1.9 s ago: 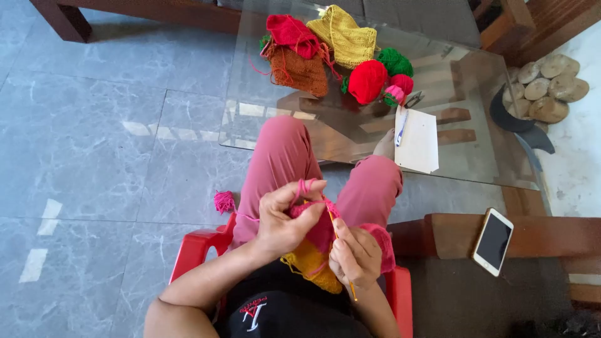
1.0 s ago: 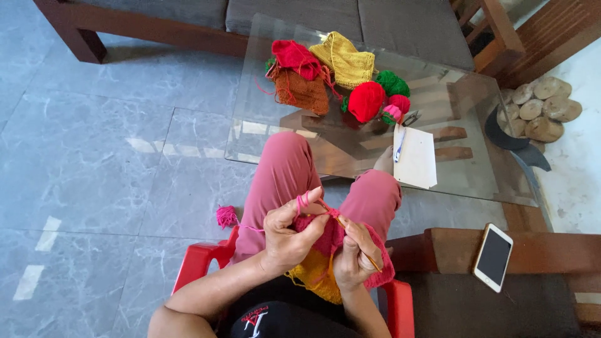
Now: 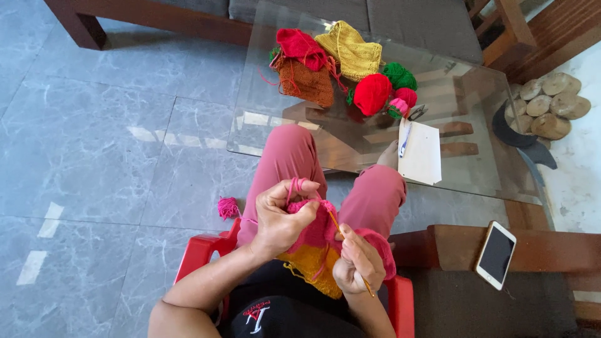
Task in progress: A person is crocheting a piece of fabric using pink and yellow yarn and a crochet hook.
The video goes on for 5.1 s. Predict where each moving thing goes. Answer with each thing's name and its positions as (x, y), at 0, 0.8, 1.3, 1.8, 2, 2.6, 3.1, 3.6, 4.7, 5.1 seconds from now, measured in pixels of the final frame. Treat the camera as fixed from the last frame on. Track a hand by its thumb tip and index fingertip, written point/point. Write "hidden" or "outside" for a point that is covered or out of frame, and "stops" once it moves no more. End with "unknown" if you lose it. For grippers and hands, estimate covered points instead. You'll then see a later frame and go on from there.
pink and yellow crochet fabric: (322, 249) (321, 250) (320, 248) (310, 253) (307, 260) (305, 250) (308, 259) (292, 269) (277, 267) (293, 265)
orange crochet hook: (350, 252) (380, 226) (365, 209) (330, 213) (339, 226) (362, 264) (347, 257) (333, 268) (347, 255) (361, 250)
left hand: (317, 199)/(315, 187) (323, 204)/(317, 214) (323, 242)/(308, 132) (326, 212)/(293, 148) (324, 234)/(309, 157) (308, 224)/(326, 156) (327, 244)/(334, 168) (310, 245)/(328, 178) (300, 231)/(309, 178) (314, 236)/(319, 178)
right hand: (350, 263)/(349, 246) (388, 225)/(380, 226) (379, 207)/(367, 204) (330, 215)/(325, 211) (340, 233)/(334, 224) (364, 264)/(360, 247) (346, 251)/(340, 241) (321, 263)/(326, 253) (347, 248)/(335, 243) (371, 254)/(356, 243)

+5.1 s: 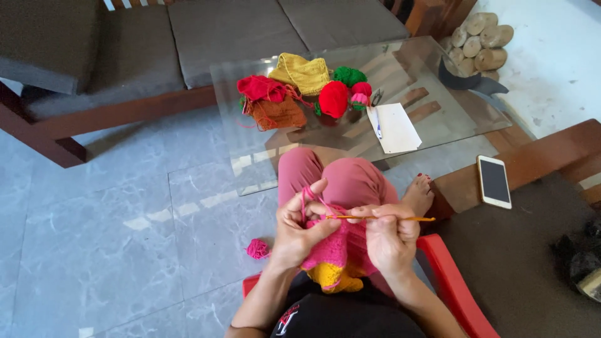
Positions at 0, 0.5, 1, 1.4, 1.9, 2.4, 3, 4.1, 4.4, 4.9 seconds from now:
orange crochet hook: (380, 218) (353, 222) (368, 238) (361, 256) (375, 239) (374, 240) (378, 224) (372, 210) (370, 213) (378, 213)
left hand: (342, 223)/(326, 180) (337, 218)/(317, 173) (328, 221)/(327, 184) (313, 226)/(331, 195) (316, 227)/(326, 199) (312, 224)/(322, 200) (336, 224)/(326, 181) (330, 226)/(329, 187) (328, 228)/(330, 188) (323, 232)/(333, 198)
right hand: (389, 217)/(375, 214) (351, 225)/(350, 218) (367, 234)/(363, 230) (344, 250)/(352, 247) (369, 241)/(363, 235) (370, 240)/(362, 238) (375, 223)/(363, 216) (380, 205)/(372, 201) (377, 210)/(371, 203) (382, 214)/(378, 210)

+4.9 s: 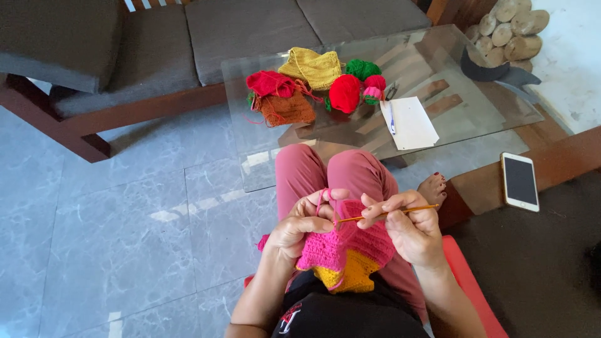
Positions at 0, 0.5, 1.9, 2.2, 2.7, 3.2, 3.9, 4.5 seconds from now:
orange crochet hook: (388, 212) (390, 210) (386, 196) (367, 207) (361, 220) (378, 215) (380, 207) (382, 205)
left hand: (330, 230)/(342, 195) (334, 231)/(343, 193) (343, 218)/(332, 183) (345, 217)/(338, 183) (342, 221)/(342, 186) (339, 211)/(331, 180) (334, 218)/(334, 186) (333, 220)/(336, 190)
right hand: (392, 213)/(387, 209) (388, 209)/(385, 206) (396, 188)/(391, 183) (375, 205)/(369, 201) (350, 221)/(347, 218) (373, 216)/(371, 211) (384, 208)/(382, 193) (386, 207)/(385, 192)

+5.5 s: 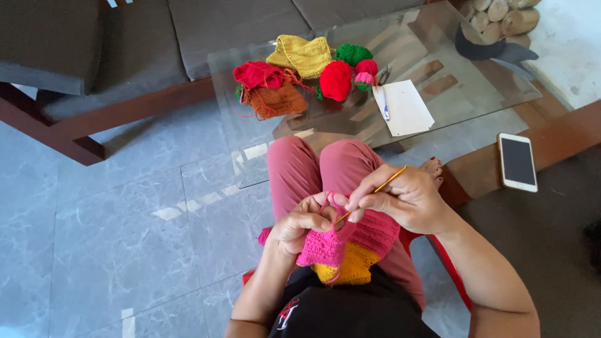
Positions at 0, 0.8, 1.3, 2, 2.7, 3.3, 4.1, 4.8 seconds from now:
orange crochet hook: (370, 196) (365, 194) (361, 214) (367, 186) (369, 192) (371, 185) (379, 176) (375, 194)
left hand: (325, 232)/(339, 201) (338, 208)/(328, 181) (332, 208)/(324, 187) (336, 204)/(326, 179) (333, 214)/(329, 188) (321, 222)/(327, 199) (340, 212)/(335, 198) (340, 204)/(335, 199)
right hand: (357, 204)/(351, 201) (354, 192)/(347, 196) (336, 205)/(329, 206) (356, 187)/(348, 188) (358, 196)/(348, 196) (366, 185)/(354, 188) (389, 169)/(384, 162) (367, 193)/(353, 186)

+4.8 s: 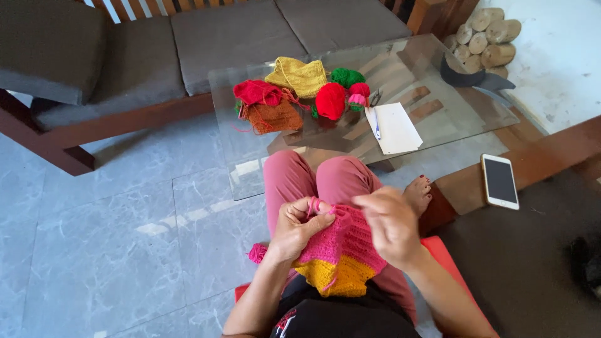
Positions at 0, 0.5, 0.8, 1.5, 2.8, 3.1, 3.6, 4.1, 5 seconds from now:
pink and yellow crochet fabric: (340, 252) (337, 256) (338, 257) (340, 247) (327, 248) (322, 250) (332, 245) (323, 243) (326, 254)
orange crochet hook: (374, 207) (355, 225) (352, 216) (426, 209) (346, 206) (332, 220) (383, 226) (350, 228) (351, 226)
left hand: (340, 217)/(335, 212) (338, 222)/(335, 217) (340, 225)/(329, 207) (327, 208)/(324, 202) (307, 205)/(305, 219) (254, 195)/(267, 215) (248, 204)/(265, 226) (296, 209)/(288, 231) (338, 228)/(298, 167)
right hand: (366, 207)/(353, 199) (341, 212)/(334, 211) (347, 208)/(345, 207) (445, 211)/(399, 203) (347, 210)/(338, 200) (328, 226)/(321, 217) (368, 220)/(357, 210) (339, 228)/(332, 220) (351, 232)/(342, 226)

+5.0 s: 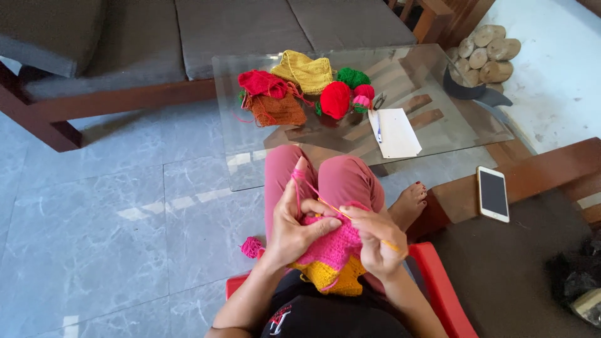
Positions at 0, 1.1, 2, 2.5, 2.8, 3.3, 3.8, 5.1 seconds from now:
orange crochet hook: (359, 223) (353, 222) (384, 217) (365, 249) (368, 239) (386, 225) (382, 222) (369, 234)
left hand: (346, 224)/(308, 161) (349, 226)/(316, 172) (334, 233)/(333, 181) (338, 222)/(325, 175) (337, 226)/(330, 182) (336, 225)/(331, 198) (320, 205)/(313, 202) (349, 247)/(286, 173)
right hand: (359, 229)/(349, 223) (344, 224)/(340, 216) (404, 212)/(389, 215) (348, 245)/(349, 238) (367, 247)/(363, 236) (405, 227)/(388, 223) (396, 213)/(380, 220) (374, 229)/(366, 229)

